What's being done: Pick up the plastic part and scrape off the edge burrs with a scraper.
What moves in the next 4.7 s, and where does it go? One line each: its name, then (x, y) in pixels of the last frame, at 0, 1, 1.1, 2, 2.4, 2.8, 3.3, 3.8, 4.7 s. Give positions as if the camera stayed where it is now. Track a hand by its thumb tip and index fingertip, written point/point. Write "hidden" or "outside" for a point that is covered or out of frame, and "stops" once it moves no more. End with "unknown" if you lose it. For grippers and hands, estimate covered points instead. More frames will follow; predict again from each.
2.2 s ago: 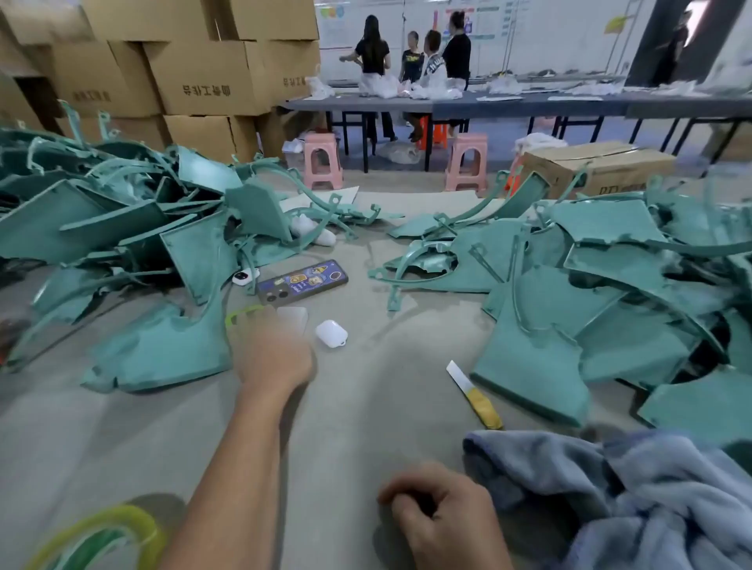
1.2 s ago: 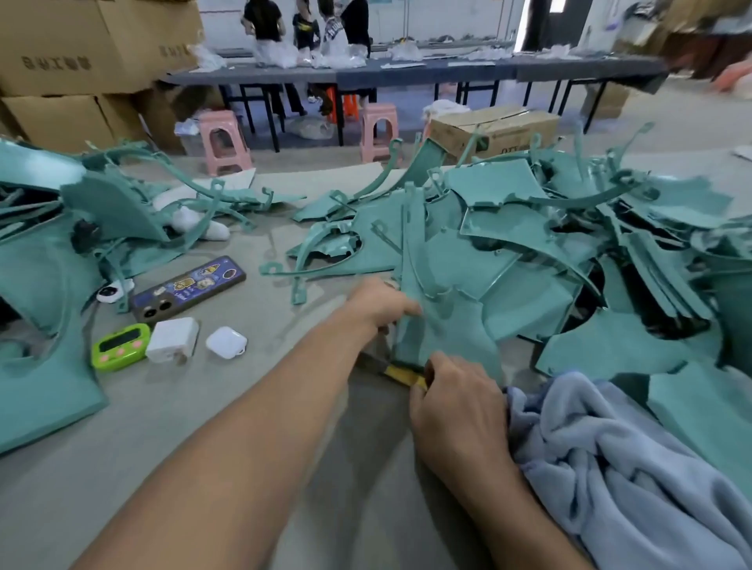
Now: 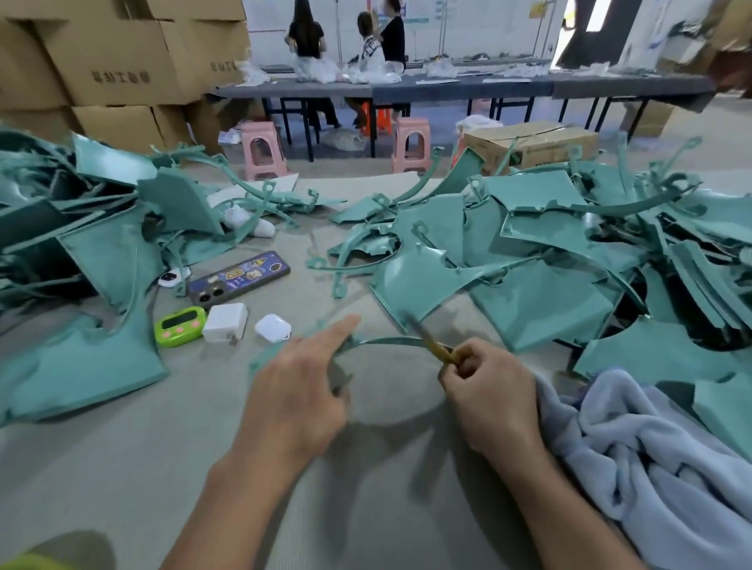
teal plastic part with curved arm: (347, 350) (342, 326) (322, 322) (326, 325) (303, 325) (294, 309) (318, 344) (332, 341) (324, 342)
teal plastic part with curved arm: (421, 280) (421, 280) (421, 280) (404, 258) (383, 296) (416, 287) stops
yellow-handled scraper: (432, 344) (487, 270) (487, 270) (388, 338) (389, 338) (416, 300) (366, 349) (409, 323) (423, 316)
left hand: (331, 392)/(355, 315) (326, 351)/(325, 341) (308, 347)/(292, 317) (298, 379)/(308, 306) (290, 361)/(291, 306) (286, 355)/(289, 325) (302, 373)/(324, 322) (297, 372)/(327, 328) (296, 366)/(319, 332)
right hand: (447, 361)/(451, 372) (477, 303)/(469, 306) (477, 307)/(475, 312) (389, 350)/(404, 367) (394, 348)/(406, 361) (415, 310)/(422, 322) (374, 365)/(388, 375) (409, 336)/(426, 352) (424, 327)/(434, 347)

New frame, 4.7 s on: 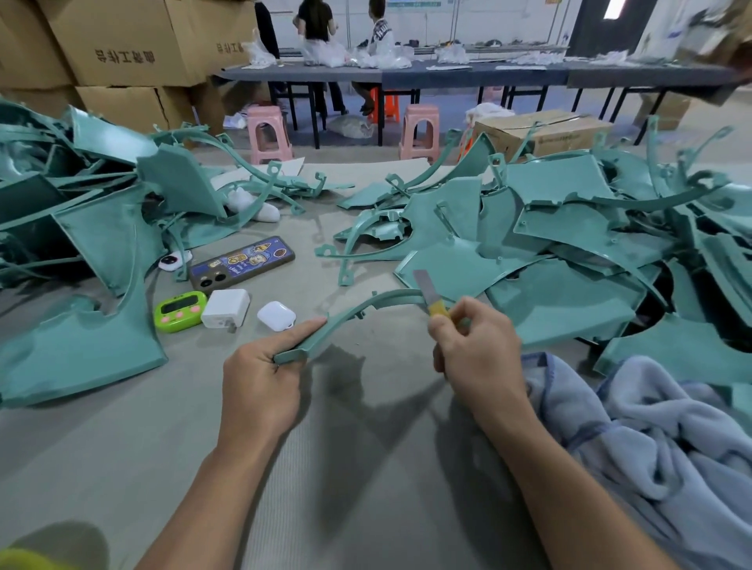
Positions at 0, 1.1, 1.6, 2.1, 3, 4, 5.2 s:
teal plastic part with curved arm: (329, 329) (325, 352) (338, 370) (335, 370) (337, 358) (340, 373) (324, 349)
yellow-handled scraper: (435, 304) (468, 282) (472, 291) (423, 327) (414, 323) (416, 353) (409, 335)
left hand: (300, 354)/(325, 319) (306, 349)/(309, 344) (323, 367)/(331, 359) (317, 367)/(326, 361) (323, 355)/(329, 342) (327, 367)/(335, 353) (308, 348)/(316, 342)
right hand: (435, 316)/(446, 338) (465, 297)/(476, 317) (471, 303)/(489, 323) (434, 329)/(452, 342) (419, 333)/(437, 345) (426, 359)/(442, 367) (416, 344)/(431, 358)

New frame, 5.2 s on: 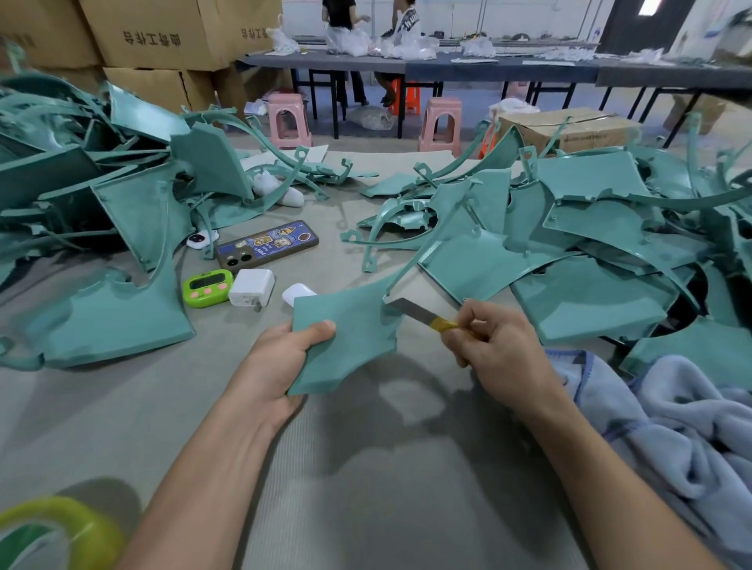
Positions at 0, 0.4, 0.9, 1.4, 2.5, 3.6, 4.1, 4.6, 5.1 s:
teal plastic part with curved arm: (349, 331) (335, 318) (349, 323) (341, 320) (350, 309) (335, 312) (365, 311) (384, 364) (350, 313)
yellow-handled scraper: (435, 322) (437, 315) (415, 322) (418, 325) (472, 291) (425, 323) (456, 294) (436, 304) (438, 306)
left hand: (333, 329)/(341, 324) (314, 312)/(318, 302) (326, 321)/(334, 320) (317, 319)/(325, 319) (329, 312)/(332, 289) (308, 331)/(303, 286) (337, 323)/(347, 299) (349, 333)/(362, 340) (316, 319)/(322, 318)
right hand: (440, 332)/(457, 346) (442, 328)/(457, 343) (419, 336)/(434, 352) (423, 339)/(438, 355) (464, 306)/(456, 316) (429, 332)/(429, 354) (456, 308)/(452, 335) (437, 314)/(426, 331) (443, 318)/(453, 347)

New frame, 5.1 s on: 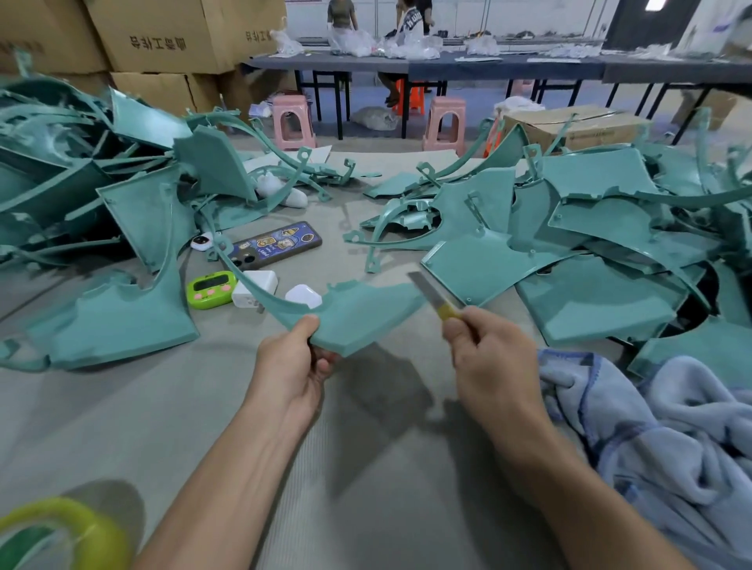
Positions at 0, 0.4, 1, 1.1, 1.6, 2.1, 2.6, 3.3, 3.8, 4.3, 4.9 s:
teal plastic part with curved arm: (353, 314) (350, 301) (369, 299) (375, 303) (404, 322) (391, 314) (394, 317) (391, 433) (442, 311) (386, 320) (360, 310)
yellow-handled scraper: (442, 307) (452, 299) (447, 295) (444, 298) (495, 289) (438, 294) (413, 308) (430, 338) (495, 274) (471, 281) (468, 287)
left hand: (319, 321)/(325, 319) (319, 317)/(321, 316) (327, 304)/(340, 307) (333, 304)/(350, 306) (381, 340)/(350, 282) (360, 319)/(361, 309) (359, 318)/(361, 312) (394, 318)/(372, 360) (391, 342)/(383, 287) (356, 346)/(386, 296) (349, 321)/(359, 295)
right hand: (447, 319)/(457, 348) (456, 310)/(460, 339) (438, 312)/(425, 326) (439, 316)/(424, 326) (487, 297)/(476, 303) (448, 313)/(453, 341) (430, 317)/(448, 340) (436, 348)/(423, 358) (495, 289)/(486, 280) (474, 293)/(460, 303) (471, 299)/(459, 319)

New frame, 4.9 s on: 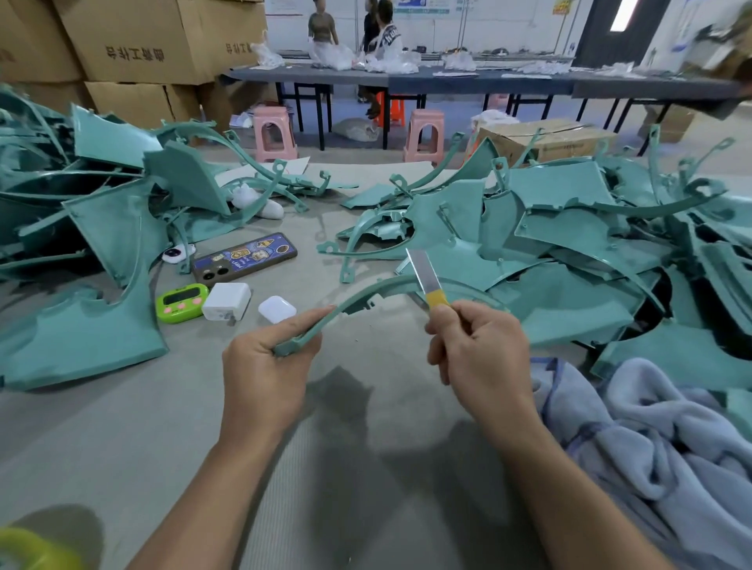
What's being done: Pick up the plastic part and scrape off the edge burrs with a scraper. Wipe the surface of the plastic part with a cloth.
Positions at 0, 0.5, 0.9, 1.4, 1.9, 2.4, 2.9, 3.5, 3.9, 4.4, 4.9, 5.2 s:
teal plastic part with curved arm: (329, 320) (309, 291) (331, 323) (294, 327) (340, 331) (343, 294) (315, 323) (324, 310) (343, 328) (276, 355) (274, 362) (288, 362)
yellow-handled scraper: (434, 295) (456, 288) (419, 302) (384, 361) stops
blue-grey cloth: (652, 441) (652, 441) (652, 441) (652, 441) (609, 490) (535, 481) (522, 400) (502, 424) (443, 404) (455, 429) (502, 474) (519, 479)
left hand: (320, 331)/(326, 306) (295, 318)/(293, 310) (315, 335)/(334, 305) (261, 314)/(271, 314) (311, 324)/(326, 309) (276, 296)/(330, 301) (289, 296)/(288, 341) (288, 300)/(295, 346) (297, 312)/(314, 308) (273, 347)/(297, 353) (254, 332)/(301, 326) (269, 316)/(305, 287)
right hand: (436, 307)/(427, 327) (459, 300)/(444, 327) (425, 311)/(422, 344) (428, 327)/(438, 342) (529, 352)/(523, 358) (298, 365)/(292, 359) (364, 260)/(362, 269) (491, 238)/(485, 251) (397, 248)/(382, 248) (312, 302)/(286, 286) (290, 442)/(290, 394) (328, 394)/(332, 392)

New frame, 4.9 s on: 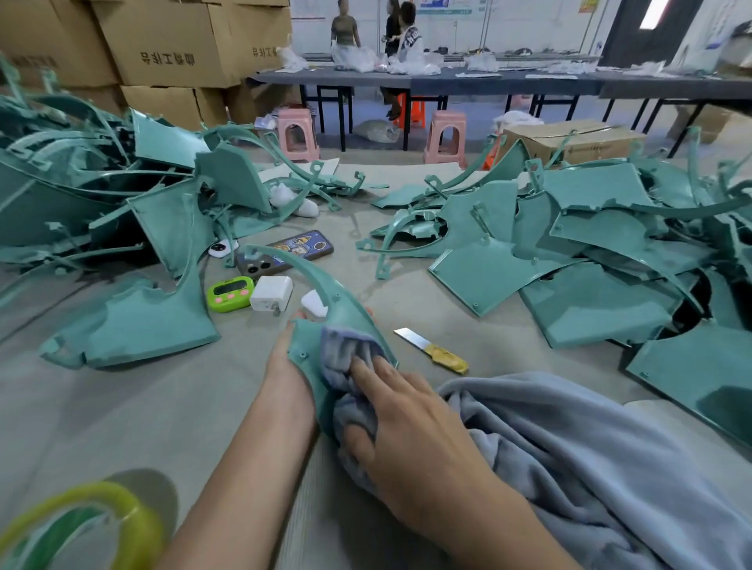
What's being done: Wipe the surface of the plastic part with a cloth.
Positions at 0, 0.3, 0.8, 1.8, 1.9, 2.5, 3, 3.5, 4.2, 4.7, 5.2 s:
teal plastic part with curved arm: (320, 350) (341, 349) (337, 371) (344, 404) (343, 390) (331, 279) (311, 274) (278, 265) (414, 323) (402, 357) (400, 327)
blue-grey cloth: (552, 452) (566, 461) (531, 421) (520, 416) (516, 407) (460, 420) (494, 404) (540, 391) (582, 367) stops
left hand: (302, 322)/(346, 317) (328, 304)/(354, 280) (338, 357)/(383, 303) (331, 320)/(374, 303) (323, 295)/(364, 298) (348, 316)/(363, 292) (315, 314)/(323, 279) (313, 301)/(308, 277) (352, 344)/(363, 280) (361, 306)/(358, 346) (370, 332)/(383, 300)
right hand: (344, 421)/(341, 379) (374, 381)/(376, 379) (371, 310)/(364, 298) (420, 331)/(389, 321) (421, 326)/(401, 310) (411, 327)/(388, 319) (466, 298)/(452, 262) (531, 285)/(531, 268) (436, 334)/(423, 319) (421, 339)/(416, 338) (449, 324)/(456, 295)

